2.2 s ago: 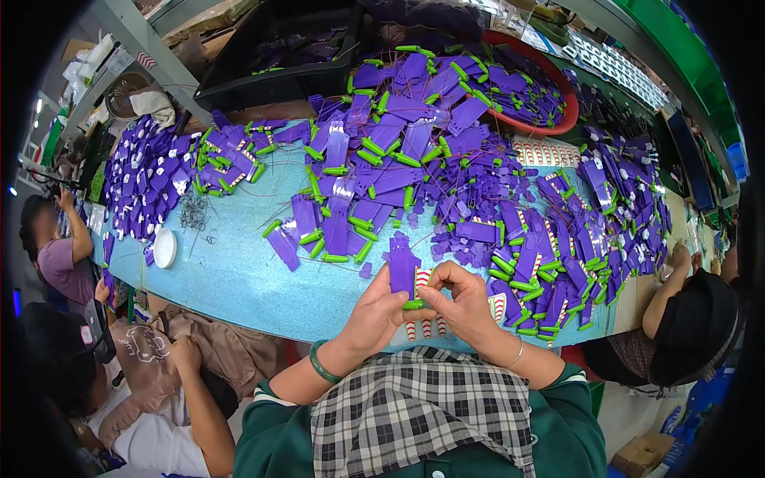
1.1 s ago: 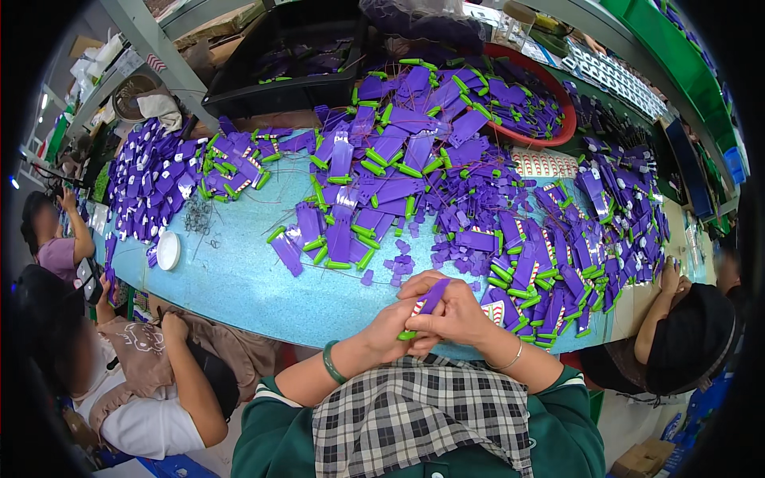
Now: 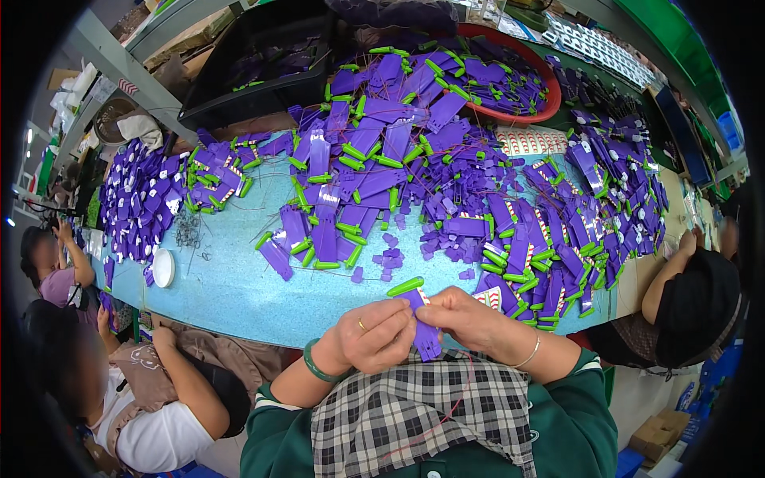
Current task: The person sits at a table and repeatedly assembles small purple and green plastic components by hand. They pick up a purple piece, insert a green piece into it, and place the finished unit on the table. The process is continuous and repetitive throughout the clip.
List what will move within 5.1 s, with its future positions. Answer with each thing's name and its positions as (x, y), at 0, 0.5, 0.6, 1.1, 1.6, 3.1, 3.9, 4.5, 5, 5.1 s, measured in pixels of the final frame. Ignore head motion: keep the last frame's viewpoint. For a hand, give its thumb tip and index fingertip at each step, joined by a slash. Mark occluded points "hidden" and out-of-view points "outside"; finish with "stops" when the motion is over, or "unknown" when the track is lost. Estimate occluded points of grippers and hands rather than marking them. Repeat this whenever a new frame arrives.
purple plastic piece with green tip: (422, 325) (465, 249) (474, 244) (453, 260) (463, 261) (395, 304) (266, 271) (406, 297) (420, 300) (421, 300)
left hand: (406, 323)/(411, 326) (433, 254)/(430, 247) (423, 220)/(416, 214) (398, 221)/(394, 218) (412, 227)/(404, 217) (416, 316)/(416, 304) (262, 261)/(268, 253) (418, 304)/(411, 295) (432, 308)/(426, 302) (434, 307)/(426, 297)
right hand: (411, 311)/(416, 335) (461, 273)/(461, 263) (475, 256)/(470, 245) (461, 278)/(454, 255) (468, 278)/(460, 257) (425, 324)/(419, 306) (410, 261)/(400, 256) (422, 288)/(423, 272) (431, 293)/(438, 286) (437, 288)/(443, 281)

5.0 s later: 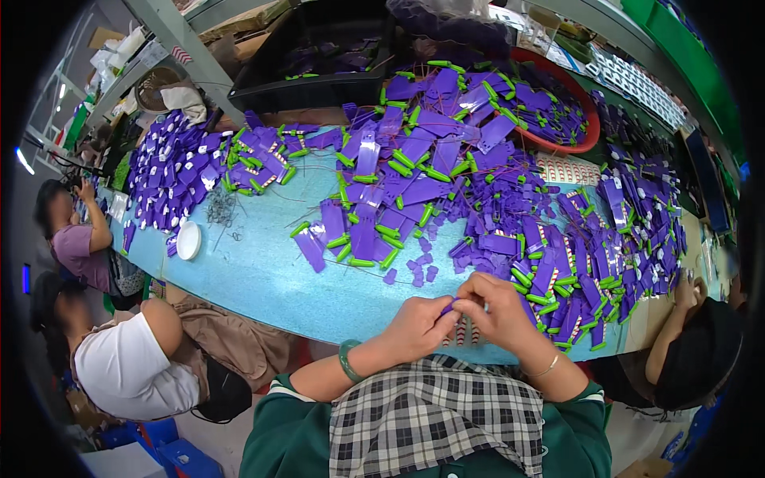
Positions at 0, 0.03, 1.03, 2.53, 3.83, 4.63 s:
purple plastic piece with green tip: (362, 240) (362, 240) (386, 283) (426, 282) (428, 307) (447, 332)
left hand: (457, 317)/(452, 311) (459, 316)/(453, 306) (388, 286)/(394, 276) (432, 304)/(440, 274) (438, 310)/(434, 302) (432, 330)/(437, 333)
right hand: (459, 302)/(466, 296) (465, 298)/(471, 292) (430, 320)/(431, 315) (439, 302)/(451, 298) (459, 286)/(444, 275) (442, 309)/(443, 331)

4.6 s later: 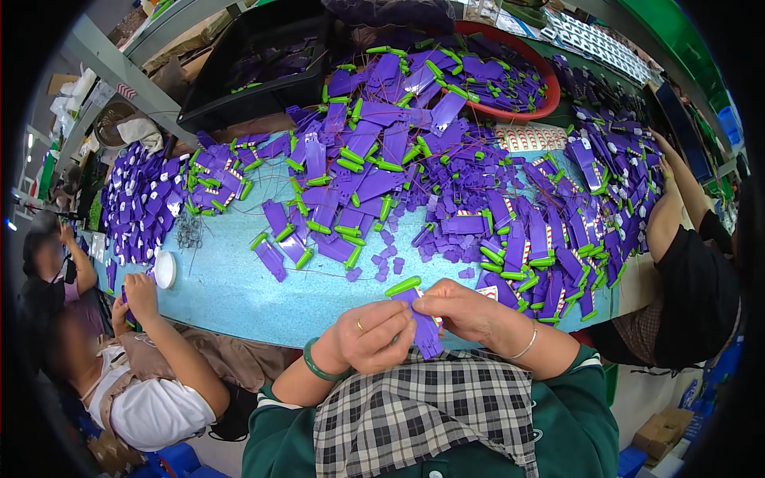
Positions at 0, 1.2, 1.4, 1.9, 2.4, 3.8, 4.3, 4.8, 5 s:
purple plastic piece with green tip: (422, 325) (436, 269) (435, 283) (394, 304) (286, 266) (413, 303) (325, 250) (261, 207) (243, 194)
purple plastic piece with green tip: (277, 220) (277, 220) (277, 220) (277, 220) (277, 220) (277, 220) (281, 208) (371, 291) (379, 295)
left hand: (405, 324)/(410, 328) (409, 276)/(405, 252) (405, 286)/(403, 271) (409, 312)/(410, 300) (295, 264)/(300, 261) (428, 301)/(429, 294) (290, 211)/(266, 192) (375, 293)/(377, 282) (392, 303)/(394, 293)
right hand: (413, 302)/(417, 324) (450, 283)/(446, 260) (451, 297)/(440, 274) (426, 324)/(417, 305) (420, 264)/(411, 257) (434, 286)/(441, 279) (462, 290)/(460, 272) (412, 309)/(410, 299) (412, 305)/(411, 301)

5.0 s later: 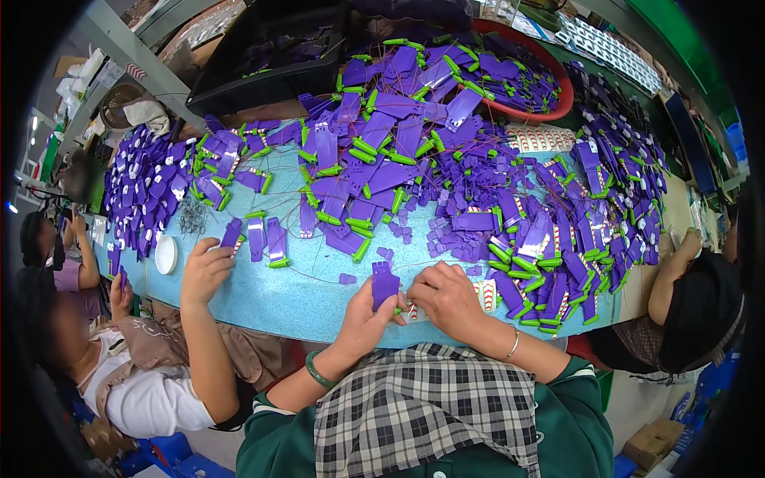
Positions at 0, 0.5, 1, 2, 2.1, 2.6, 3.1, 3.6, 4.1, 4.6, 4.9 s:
purple plastic piece with green tip: (385, 288) (391, 281) (401, 272) (403, 277) (404, 276) (404, 280) (408, 288) (427, 299) (408, 298) (428, 322) (424, 301)
left hand: (398, 297)/(399, 286) (408, 290)/(410, 280) (406, 290)/(413, 257) (414, 303)/(421, 267) (413, 300)/(420, 267) (423, 299)/(425, 278) (424, 304)/(430, 287) (426, 289)/(435, 319) (404, 299)/(403, 302) (408, 319)/(414, 322) (406, 299)/(409, 296)
right hand: (417, 300)/(416, 296) (420, 288)/(422, 275) (418, 287)/(425, 283) (419, 290)/(432, 286) (420, 290)/(433, 287) (421, 292)/(433, 290) (424, 293)/(437, 291) (411, 315)/(406, 293) (426, 280)/(420, 281) (413, 293)/(418, 316) (449, 302)/(445, 315)

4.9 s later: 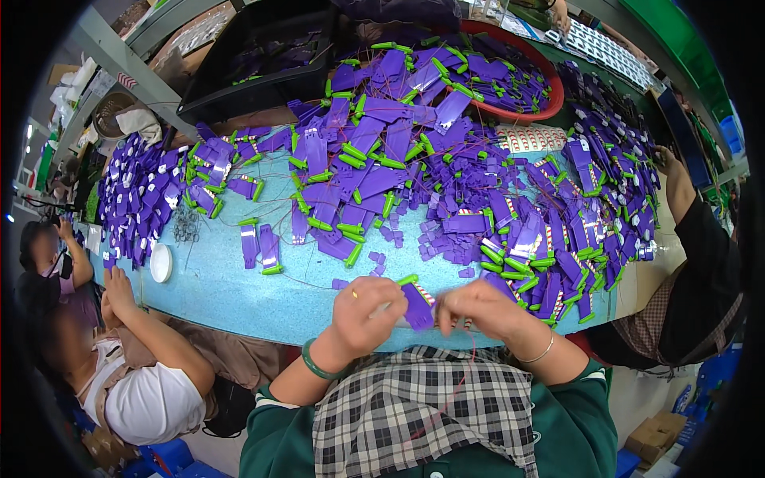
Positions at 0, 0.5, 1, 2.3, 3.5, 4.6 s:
purple plastic piece with green tip: (416, 305) (423, 288) (469, 243) (431, 307) (366, 274) (399, 277)
left hand: (399, 303)/(402, 301) (422, 293)/(416, 283) (397, 205)/(388, 196) (417, 308)/(417, 294) (369, 270)/(374, 263) (398, 262)/(407, 265)
right hand: (442, 305)/(439, 318) (433, 311)/(432, 292) (466, 267)/(472, 221) (440, 316)/(421, 294) (420, 250)/(417, 247) (416, 286)/(414, 256)

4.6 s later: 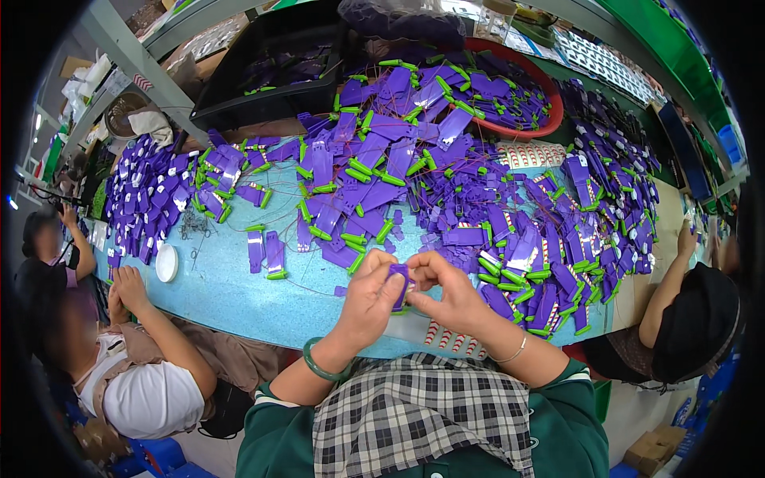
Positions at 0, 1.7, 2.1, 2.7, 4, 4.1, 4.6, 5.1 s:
purple plastic piece with green tip: (255, 250) (380, 285) (403, 302) (398, 276) (406, 288) (408, 290) (421, 300) (399, 305)
strip of red-and-white chevron stickers: (442, 336) (419, 323) (426, 328) stops
left hand: (398, 271)/(406, 274) (363, 299)/(374, 275) (415, 313)/(418, 307) (401, 290)/(407, 263) (418, 308)/(423, 289) (418, 309)/(423, 291) (418, 297)/(429, 319) (398, 307)/(398, 306)
right hand: (414, 295)/(413, 267) (419, 311)/(417, 305) (430, 303)/(431, 293) (417, 294)/(421, 289) (421, 296)/(435, 301) (421, 297)/(435, 301) (405, 314)/(405, 294) (425, 286)/(415, 283)

